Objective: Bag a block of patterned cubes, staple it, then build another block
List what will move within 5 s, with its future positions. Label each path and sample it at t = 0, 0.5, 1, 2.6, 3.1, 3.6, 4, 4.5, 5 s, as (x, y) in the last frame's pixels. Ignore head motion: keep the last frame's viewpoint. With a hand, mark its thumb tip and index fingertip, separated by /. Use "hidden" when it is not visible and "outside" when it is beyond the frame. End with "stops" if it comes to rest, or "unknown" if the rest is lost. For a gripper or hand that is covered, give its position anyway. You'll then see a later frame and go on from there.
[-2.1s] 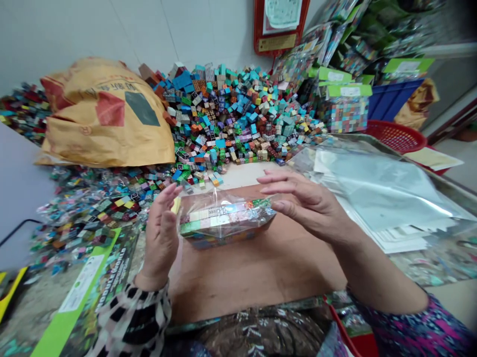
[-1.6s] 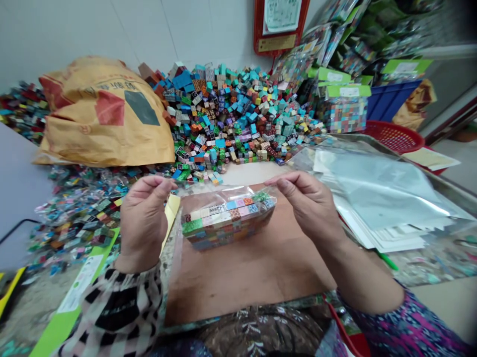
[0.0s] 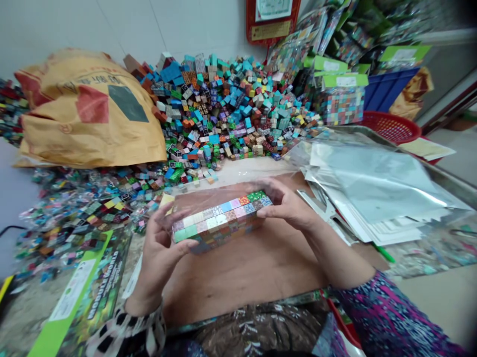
left hand: (196, 237)/(171, 203) (204, 233)/(188, 220) (209, 239)/(199, 224) (195, 249)/(196, 250) (189, 246)/(193, 242) (184, 245)/(183, 256) (181, 242)/(185, 234) (182, 231)/(180, 213) (193, 235)/(189, 222)
right hand: (258, 216)/(252, 183) (247, 221)/(251, 199) (245, 226)/(242, 211) (265, 227)/(265, 225) (266, 225)/(264, 228) (266, 227)/(259, 228) (270, 223)/(261, 225) (256, 222)/(255, 202) (251, 231)/(248, 217)

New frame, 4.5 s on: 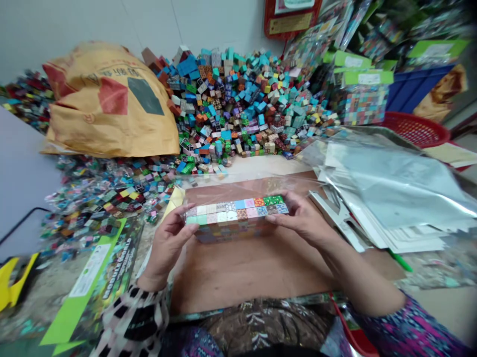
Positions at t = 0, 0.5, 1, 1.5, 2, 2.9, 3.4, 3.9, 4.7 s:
block of patterned cubes: (236, 217) (235, 216) (234, 217) (234, 215) (234, 214) (234, 218) (237, 217) (237, 218) (243, 226)
left hand: (195, 222)/(192, 204) (205, 227)/(200, 214) (208, 239)/(203, 219) (210, 224)/(200, 206) (214, 227)/(200, 211) (219, 238)/(217, 235) (212, 240)/(211, 233) (212, 240)/(211, 243) (214, 247)/(215, 241)
right hand: (269, 218)/(268, 199) (262, 227)/(259, 213) (269, 235)/(256, 212) (264, 218)/(260, 198) (265, 223)/(261, 199) (263, 236)/(255, 220) (268, 233)/(259, 220) (267, 232)/(259, 220) (272, 243)/(264, 228)

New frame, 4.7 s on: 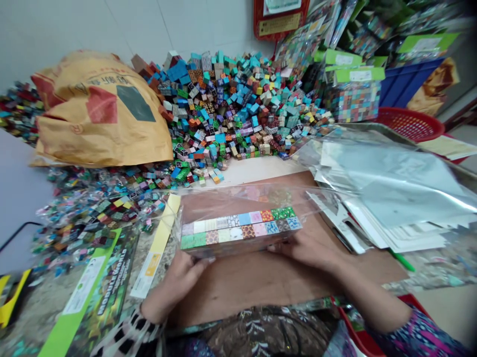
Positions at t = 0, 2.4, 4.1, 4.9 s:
block of patterned cubes: (240, 232) (253, 262) (253, 268) (250, 235)
clear plastic bag: (240, 220) (251, 243) (251, 251) (248, 224)
left hand: (210, 257)/(212, 250) (219, 292)/(194, 238) (222, 292)/(218, 243) (221, 269)/(218, 240)
right hand: (269, 249)/(261, 233) (316, 230)/(288, 226) (278, 238)/(260, 257) (284, 264)/(281, 234)

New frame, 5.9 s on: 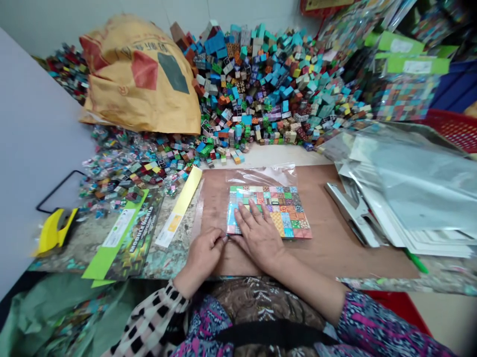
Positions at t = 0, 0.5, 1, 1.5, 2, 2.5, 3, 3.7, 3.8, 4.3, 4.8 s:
left hand: (224, 239)/(226, 243) (224, 240)/(226, 246) (225, 239)/(226, 247) (225, 237)/(227, 243) (224, 239)/(225, 247) (227, 235)/(227, 243) (226, 235)/(225, 243) (253, 252)/(262, 242) (255, 251)/(262, 241) (258, 249)/(258, 249) (261, 249)/(264, 245)
right hand: (231, 235)/(233, 211) (231, 236)/(229, 215) (232, 234)/(228, 215) (232, 232)/(229, 213) (234, 230)/(230, 211) (238, 228)/(232, 211) (253, 234)/(247, 211) (263, 231)/(250, 213) (266, 231)/(252, 213) (276, 233)/(255, 212) (266, 224)/(249, 212)

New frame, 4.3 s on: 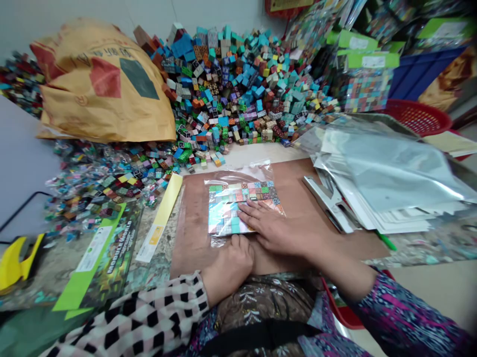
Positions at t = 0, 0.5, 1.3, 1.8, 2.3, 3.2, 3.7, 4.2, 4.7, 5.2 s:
right hand: (259, 233)/(237, 215) (249, 226)/(231, 216) (252, 243)/(249, 242) (254, 240)/(255, 246) (250, 232)/(244, 224) (244, 231)/(224, 222) (243, 230)/(222, 221) (236, 227)/(219, 217) (232, 227)/(216, 217) (232, 226)/(215, 217)

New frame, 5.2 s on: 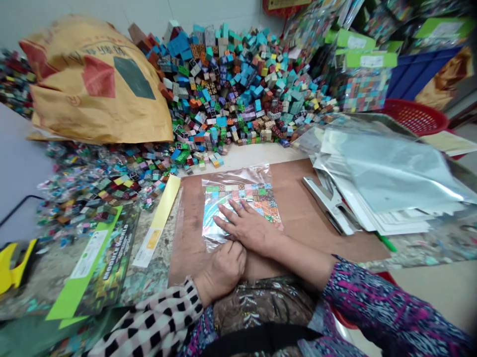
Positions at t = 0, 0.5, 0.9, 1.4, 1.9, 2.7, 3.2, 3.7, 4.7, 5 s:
left hand: (243, 254)/(243, 260) (243, 253)/(244, 257) (243, 254)/(243, 258) (248, 256)/(250, 249) (271, 253)/(282, 242) (267, 248)/(286, 232) (268, 246)/(285, 230) (270, 248)/(285, 231) (200, 240)/(202, 247) (203, 243)/(204, 251)
right hand: (231, 229)/(214, 219) (230, 227)/(214, 218) (229, 227)/(213, 218) (277, 239)/(275, 221) (284, 234)/(283, 241) (288, 239)/(284, 245) (288, 242)/(283, 247) (285, 240)/(285, 248) (222, 267)/(203, 245) (219, 254)/(199, 237)

